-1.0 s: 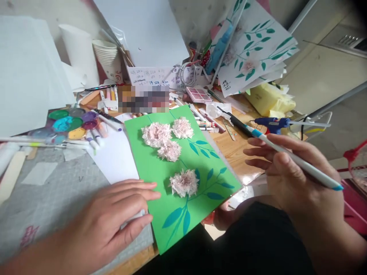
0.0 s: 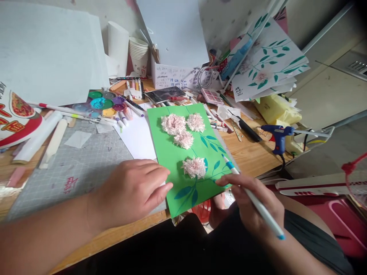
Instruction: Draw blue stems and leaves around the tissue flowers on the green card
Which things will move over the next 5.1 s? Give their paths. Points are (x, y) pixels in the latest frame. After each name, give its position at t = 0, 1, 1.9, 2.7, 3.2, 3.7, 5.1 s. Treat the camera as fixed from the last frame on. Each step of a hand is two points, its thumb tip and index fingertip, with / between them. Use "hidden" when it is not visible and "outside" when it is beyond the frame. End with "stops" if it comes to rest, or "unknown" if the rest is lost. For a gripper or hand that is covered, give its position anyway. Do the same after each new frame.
white marker with blue ends: (252, 197) (246, 181) (241, 172) (275, 160) (257, 181) (253, 188) (257, 187)
green card with tissue flowers: (189, 154) (189, 153) (183, 154) stops
small white marker cap: (162, 184) (172, 183) (189, 205) (199, 190) (205, 182) (204, 178) (203, 175)
left hand: (170, 185)/(163, 192) (177, 185)/(171, 187) (197, 211)/(197, 201) (208, 186)/(203, 188) (211, 183)/(205, 188) (212, 181)/(205, 187) (212, 178)/(202, 187)
right hand: (228, 191)/(223, 183) (229, 193)/(226, 177) (239, 168)/(232, 173) (271, 155)/(251, 159) (239, 179)/(240, 179) (234, 184)/(235, 182) (238, 184)/(238, 182)

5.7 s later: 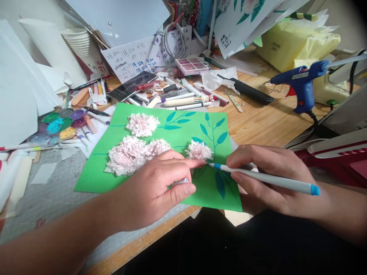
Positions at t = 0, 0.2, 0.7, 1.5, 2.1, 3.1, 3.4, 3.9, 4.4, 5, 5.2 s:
white marker with blue ends: (264, 178) (263, 190) (260, 185) (257, 191) (259, 194) (254, 194) (256, 187) (251, 190) (250, 186) (253, 194) (250, 202)
right hand: (235, 174)/(233, 174) (234, 185)/(232, 183) (232, 182)/(229, 180) (231, 185)/(227, 182) (230, 190)/(226, 186) (227, 189)/(223, 187) (229, 186)/(224, 183) (225, 187)/(221, 185) (225, 186)/(221, 181) (226, 191)/(221, 186) (224, 196)/(218, 192)

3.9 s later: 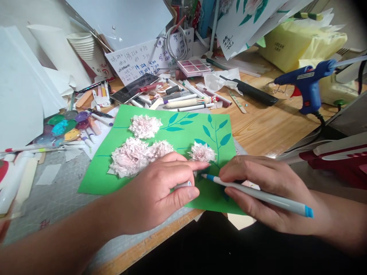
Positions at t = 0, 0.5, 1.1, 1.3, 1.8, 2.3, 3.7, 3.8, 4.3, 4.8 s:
white marker with blue ends: (257, 194) (257, 190) (260, 198) (257, 207) (258, 196) (259, 205) (256, 205) (261, 202) (275, 180) (262, 199)
right hand: (230, 191)/(226, 188) (231, 189)/(226, 185) (231, 194)/(227, 190) (229, 200)/(223, 196) (228, 196)/(226, 191) (229, 200)/(225, 199) (228, 202)/(222, 197) (231, 197)/(225, 194) (240, 178)/(238, 177) (233, 194)/(227, 191)

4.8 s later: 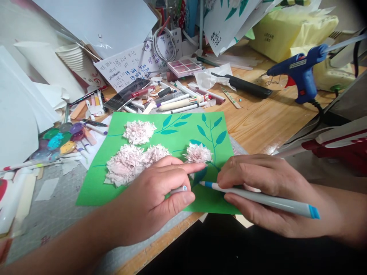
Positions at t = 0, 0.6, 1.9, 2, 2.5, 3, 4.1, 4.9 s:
white marker with blue ends: (259, 199) (264, 174) (258, 131) (245, 138) (248, 142) (187, 187) (173, 189) (189, 179)
green card with tissue flowers: (162, 159) (162, 159) (165, 160) (167, 155) (158, 166) (152, 165) (144, 168) (144, 168)
left hand: (190, 191)/(185, 203) (192, 194)/(185, 205) outside outside (145, 229)/(150, 230) (147, 214)/(144, 226) (132, 219)/(147, 215) (134, 217)/(146, 213)
right hand: (230, 195)/(224, 193) (239, 173)/(237, 177) (241, 141)/(227, 134) (236, 146)/(224, 140) (228, 144)/(198, 144) (166, 186)/(168, 189) (155, 191)/(154, 188) (169, 177)/(171, 180)

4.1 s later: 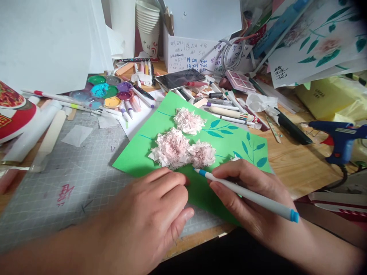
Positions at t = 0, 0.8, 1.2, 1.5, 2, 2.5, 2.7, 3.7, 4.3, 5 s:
white marker with blue ends: (245, 193) (272, 191) (263, 192) (267, 212) (271, 203) (268, 205) (266, 200) (265, 198) (261, 187) (266, 193)
left hand: (191, 205)/(189, 204) (188, 203)/(189, 202) (188, 201)/(190, 201) (187, 203)/(187, 208) (186, 204)/(189, 205) (187, 203)/(183, 211) (186, 205)/(184, 210) (186, 202)/(186, 208) (186, 204)/(192, 200) (188, 202)/(192, 197)
right hand: (213, 186)/(216, 183) (234, 179)/(236, 182) (228, 179)/(232, 186) (229, 193)/(228, 199) (232, 188)/(232, 195) (231, 190)/(231, 198) (226, 185)/(228, 191) (227, 186)/(229, 193) (227, 175)/(230, 181) (230, 178)/(231, 186)

